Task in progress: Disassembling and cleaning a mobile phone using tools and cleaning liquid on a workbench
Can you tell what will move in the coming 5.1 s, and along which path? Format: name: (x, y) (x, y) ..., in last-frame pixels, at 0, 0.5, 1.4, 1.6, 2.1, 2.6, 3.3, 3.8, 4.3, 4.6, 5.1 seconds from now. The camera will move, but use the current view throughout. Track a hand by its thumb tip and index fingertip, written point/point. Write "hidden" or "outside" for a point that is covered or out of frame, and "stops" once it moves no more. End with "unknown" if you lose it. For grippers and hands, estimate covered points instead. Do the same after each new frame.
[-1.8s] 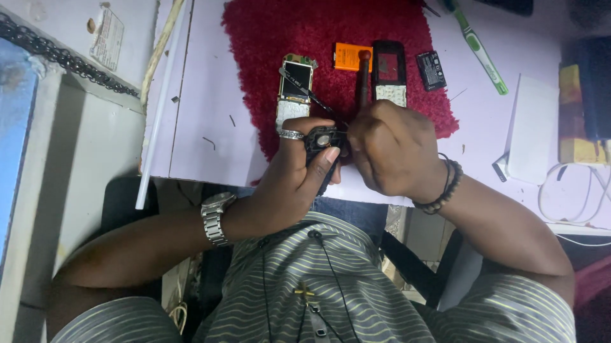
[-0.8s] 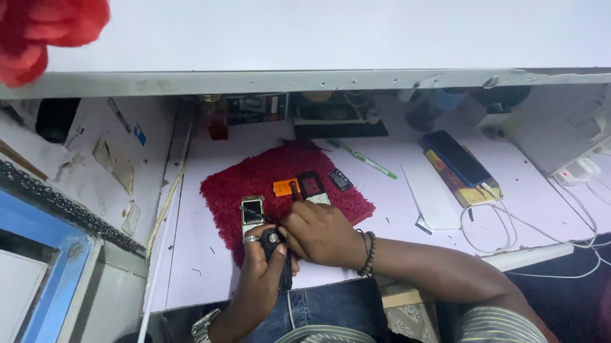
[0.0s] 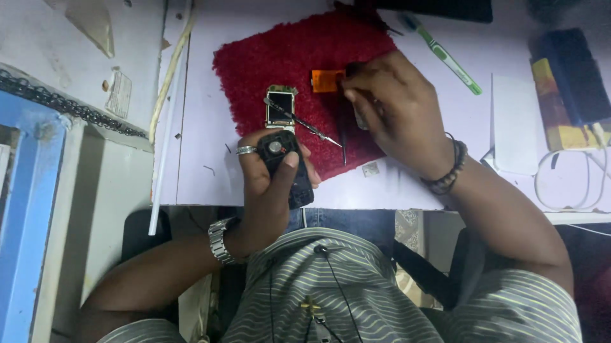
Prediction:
black phone back housing: (287, 169) (285, 170) (285, 144) (285, 146) (302, 154) (300, 152) (300, 151) (298, 151) (303, 156) (304, 157) (293, 153)
thin metal pin: hidden hidden hidden (308, 143) (316, 136) (315, 137) (315, 139) (315, 134) (326, 130) (318, 131) (305, 133)
small round silver speaker: (275, 147) (274, 149) (273, 119) (275, 121) (300, 131) (299, 133) (300, 137) (299, 135) (297, 131) (301, 131) (288, 131)
left hand: (292, 157)/(282, 141) (280, 157)/(279, 140) (283, 144)/(274, 103) (269, 140)/(272, 99) (290, 148)/(302, 105) (308, 155)/(305, 114) (307, 156)/(307, 118) (307, 155)/(306, 115) (309, 154)/(302, 124) (309, 153)/(301, 128) (302, 151)/(298, 128)
right hand: (348, 95)/(347, 87) (314, 136)/(310, 130) (335, 125)/(327, 123) (327, 146)/(324, 144) (328, 141)/(333, 139) (329, 140)/(336, 139) (332, 134)/(331, 136) (329, 134)/(333, 132) (341, 128)/(332, 121) (332, 142)/(323, 124) (326, 139)/(313, 142)

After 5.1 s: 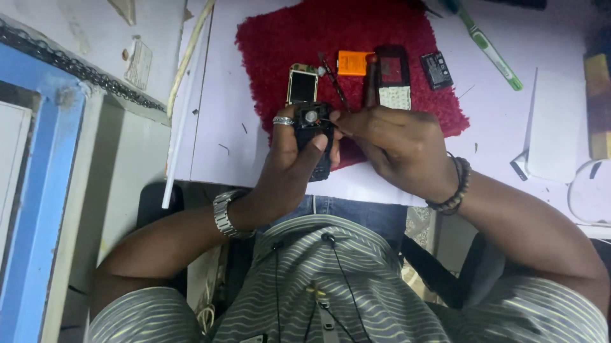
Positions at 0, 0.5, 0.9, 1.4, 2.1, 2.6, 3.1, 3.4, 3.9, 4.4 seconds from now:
left hand: (323, 139)/(322, 115) (321, 136)/(323, 116) (321, 144)/(312, 104) (327, 150)/(320, 108) stops
right hand: (351, 129)/(337, 131) (349, 129)/(336, 131) (344, 135)/(344, 129) (351, 127)/(352, 119) (345, 134)/(356, 131) (344, 135)/(352, 136) (342, 136)/(356, 135) (342, 136)/(356, 136) (339, 135)/(355, 135) (342, 131)/(349, 138)

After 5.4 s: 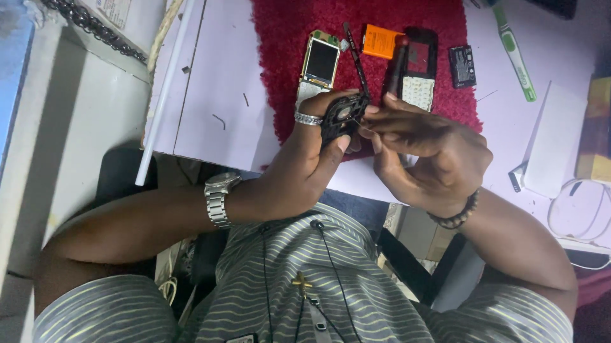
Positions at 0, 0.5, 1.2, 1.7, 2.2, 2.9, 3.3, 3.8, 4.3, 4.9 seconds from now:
small round silver speaker: (344, 112) (343, 112) (344, 109) (342, 102) (340, 100) (340, 101) stops
left hand: (346, 140)/(350, 94) (346, 142)/(349, 96) (345, 139)/(349, 96) (344, 136)/(340, 90) stops
right hand: (371, 149)/(387, 139) (359, 144)/(372, 156) (363, 138)/(386, 143) (361, 134)/(381, 137) (366, 137)/(385, 128) (361, 133)/(379, 125) stops

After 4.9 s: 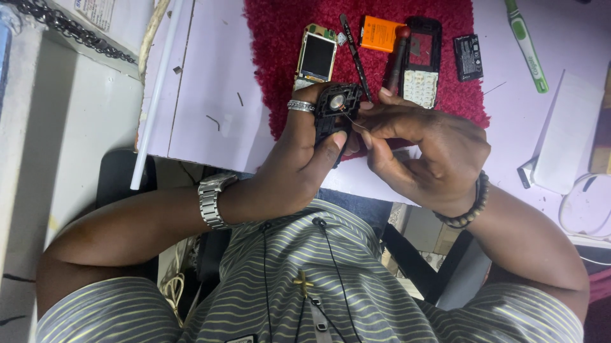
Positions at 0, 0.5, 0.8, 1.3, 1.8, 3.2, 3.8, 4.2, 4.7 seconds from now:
black phone back housing: (335, 121) (335, 121) (336, 121) (338, 123) (338, 122) (338, 122) (337, 125) (342, 128) (345, 144)
black metal tweezers: (356, 56) (356, 56) (356, 56) (356, 56) (356, 56) (356, 56) (356, 56) (356, 56) (428, 65)
thin metal pin: (353, 121) (354, 124) (355, 127) (353, 126) (351, 127) (352, 124) (396, 56) (382, 67) (382, 67)
small round silver speaker: (337, 102) (337, 105) (338, 109) (340, 112) (340, 110) (341, 109) (339, 107) (345, 113) (350, 120)
left hand: (341, 135)/(337, 86) (342, 136)/(345, 92) (339, 137)/(341, 93) (342, 140)/(346, 97) (340, 141)/(340, 94) (340, 138)/(346, 96) (344, 138)/(348, 105) (349, 145)/(357, 113) (353, 145)/(355, 122)
right hand: (359, 130)/(374, 125) (361, 132)/(374, 126) (360, 133)/(373, 127) (357, 139)/(368, 129) (356, 138)/(368, 142) (361, 140)/(365, 133) (413, 45)/(406, 37) (365, 98)/(378, 94) (416, 76)/(422, 77)

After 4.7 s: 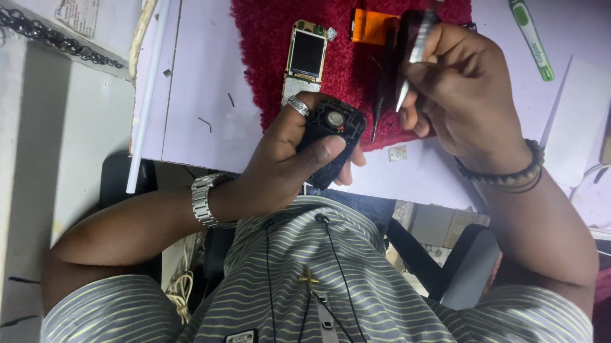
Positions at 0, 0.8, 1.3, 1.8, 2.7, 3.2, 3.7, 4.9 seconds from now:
black metal tweezers: (414, 59) (409, 118) (432, 147) (424, 158) (440, 133) (434, 141) (444, 110) (458, 80)
left hand: (337, 145)/(342, 120) (337, 132)/(343, 117) (333, 132)/(342, 114) (335, 137)/(344, 120) (331, 133)/(342, 132) (332, 134)/(343, 130) stops
right hand: (406, 70)/(411, 70) (399, 122)/(393, 120) (394, 133)/(379, 127) (384, 135)/(367, 128) (391, 127)/(383, 128) (387, 128)/(376, 128) (392, 114)/(379, 117) (423, 94)/(423, 92)

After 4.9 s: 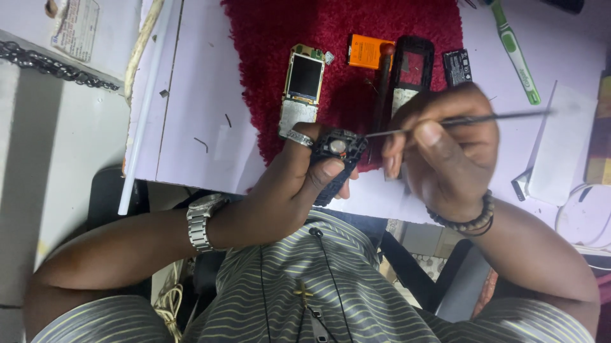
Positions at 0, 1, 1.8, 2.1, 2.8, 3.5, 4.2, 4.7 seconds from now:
black phone back housing: (334, 164) (330, 152) (334, 149) (334, 151) (332, 150) (293, 138) (296, 143) (324, 154)
black metal tweezers: (458, 122) (383, 145) (414, 128) (417, 123) (433, 115) (423, 106) (379, 117) (378, 111)
small round silver speaker: (337, 147) (337, 132) (354, 120) (355, 118) (378, 99) (345, 121) (345, 121) (356, 114)
left hand: (337, 164)/(344, 157) (339, 168)/(335, 121) (339, 166)/(334, 120) (341, 167)/(341, 131) (339, 162)/(340, 145) (306, 142)/(294, 110) (311, 147)/(296, 117) (336, 163)/(336, 135)
right hand: (423, 127)/(423, 126) (343, 146)/(348, 127) (372, 114)/(368, 118) (373, 107)/(368, 116) (397, 96)/(394, 102) (389, 100)/(382, 94) (356, 119)/(356, 107) (356, 118)/(357, 104)

